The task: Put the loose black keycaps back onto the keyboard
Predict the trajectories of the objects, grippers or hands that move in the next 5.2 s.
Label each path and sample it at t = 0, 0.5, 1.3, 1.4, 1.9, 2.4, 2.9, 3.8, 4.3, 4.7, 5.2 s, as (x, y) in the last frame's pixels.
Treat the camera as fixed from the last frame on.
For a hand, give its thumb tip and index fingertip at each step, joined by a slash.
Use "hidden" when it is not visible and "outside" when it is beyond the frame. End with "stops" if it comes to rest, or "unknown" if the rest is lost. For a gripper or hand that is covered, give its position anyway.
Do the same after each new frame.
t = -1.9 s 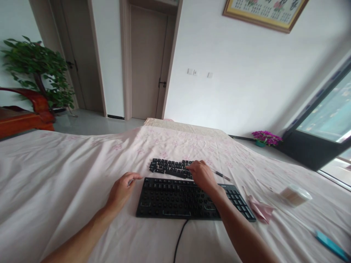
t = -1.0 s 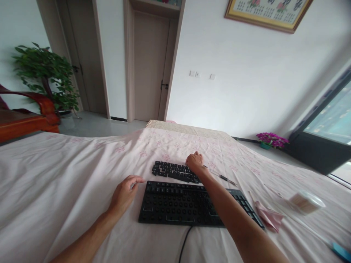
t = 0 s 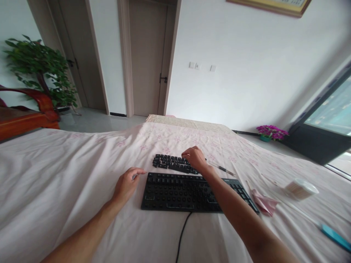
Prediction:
black keycap: (183, 156) (186, 180) (185, 180) hidden hidden hidden hidden hidden hidden hidden hidden
left hand: (139, 175)/(145, 173) (138, 176)/(145, 172) (139, 175)/(145, 173) (139, 175)/(145, 173) (139, 175)/(145, 174) (139, 175)/(145, 172) (145, 175)/(147, 174) (149, 177)/(149, 174) (148, 174)/(150, 174) (147, 174)/(150, 173) (143, 176)/(149, 173)
right hand: (185, 157)/(184, 157) (187, 182)/(185, 182) (188, 186)/(184, 184) (190, 188)/(183, 184) (192, 193)/(182, 185) (190, 190)/(182, 182) (188, 193)/(180, 183) (189, 192)/(179, 183) (190, 191)/(179, 181) (195, 168)/(189, 166) (192, 156)/(191, 156)

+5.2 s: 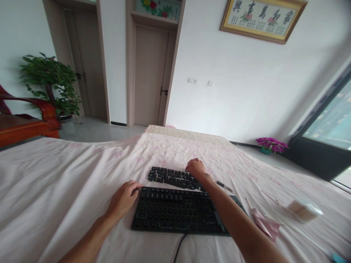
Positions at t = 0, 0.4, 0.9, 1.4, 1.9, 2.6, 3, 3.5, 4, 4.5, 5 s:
black keycap: hidden (186, 170) (184, 183) (184, 194) (184, 196) hidden hidden hidden hidden hidden hidden
black keycap: hidden hidden hidden hidden hidden hidden hidden hidden (189, 171) (186, 175) (189, 199)
right hand: (189, 170)/(187, 169) (187, 169)/(187, 169) (185, 185)/(183, 183) (187, 199)/(183, 197) (186, 201)/(183, 199) (190, 207)/(181, 196) (199, 178)/(191, 175) (191, 169)/(190, 170) (191, 170)/(190, 170) (189, 176)/(187, 174) (192, 201)/(189, 199)

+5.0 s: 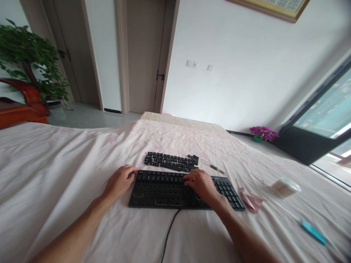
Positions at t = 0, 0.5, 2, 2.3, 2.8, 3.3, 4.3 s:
right hand: (186, 181)/(183, 180) (186, 180)/(184, 179) (188, 180)/(185, 178) (186, 181)/(184, 180) (189, 184)/(183, 182) (192, 183)/(183, 179) (190, 155)/(189, 155)

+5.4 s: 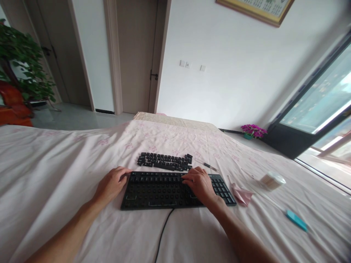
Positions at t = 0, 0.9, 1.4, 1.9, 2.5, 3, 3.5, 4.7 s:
black keycap: hidden hidden hidden hidden (186, 155) (185, 154) (182, 158) (185, 180)
right hand: (183, 180)/(182, 179) (188, 185)/(181, 181) (192, 166)/(186, 165) (188, 154)/(187, 155) (187, 154)/(186, 155) (183, 153)/(183, 149) (184, 160)/(182, 158) (187, 181)/(187, 183)

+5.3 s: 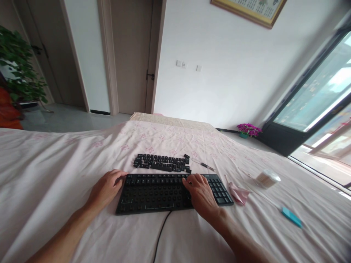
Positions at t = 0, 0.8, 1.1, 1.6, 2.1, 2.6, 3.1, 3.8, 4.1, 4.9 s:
black keycap: (187, 156) (187, 155) (186, 154) (187, 153) (190, 168) (190, 179) (189, 181) (189, 181) hidden hidden
right hand: (192, 191)/(181, 181) (189, 155)/(187, 154) (188, 156)/(187, 154) (187, 154)/(186, 153) (191, 171)/(188, 167) (193, 181)/(188, 179) (192, 182)/(188, 184) (193, 187)/(187, 185) (200, 184)/(189, 181) (195, 200)/(192, 196)

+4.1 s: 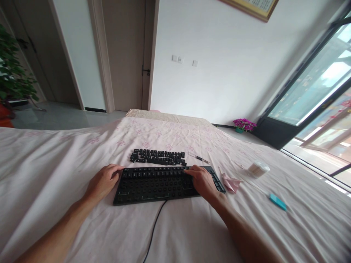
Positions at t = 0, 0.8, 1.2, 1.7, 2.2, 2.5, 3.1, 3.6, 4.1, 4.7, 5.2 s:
left hand: (118, 173)/(124, 169) (121, 171)/(126, 167) (122, 172)/(127, 168) (122, 172)/(127, 168) (122, 172)/(127, 167) (122, 172)/(127, 167) (123, 173)/(128, 168) (126, 193)/(131, 166) (122, 172)/(126, 162) (104, 167)/(110, 164) (104, 168)/(111, 164)
right hand: (194, 175)/(184, 172) (189, 189)/(186, 186) (189, 187)/(187, 188) (194, 179)/(188, 178) (192, 181)/(186, 179) (191, 180)/(186, 178) (190, 179)/(186, 179) (186, 180)/(181, 179) (167, 167)/(162, 166) (137, 148)/(135, 149) (137, 146)/(136, 148)

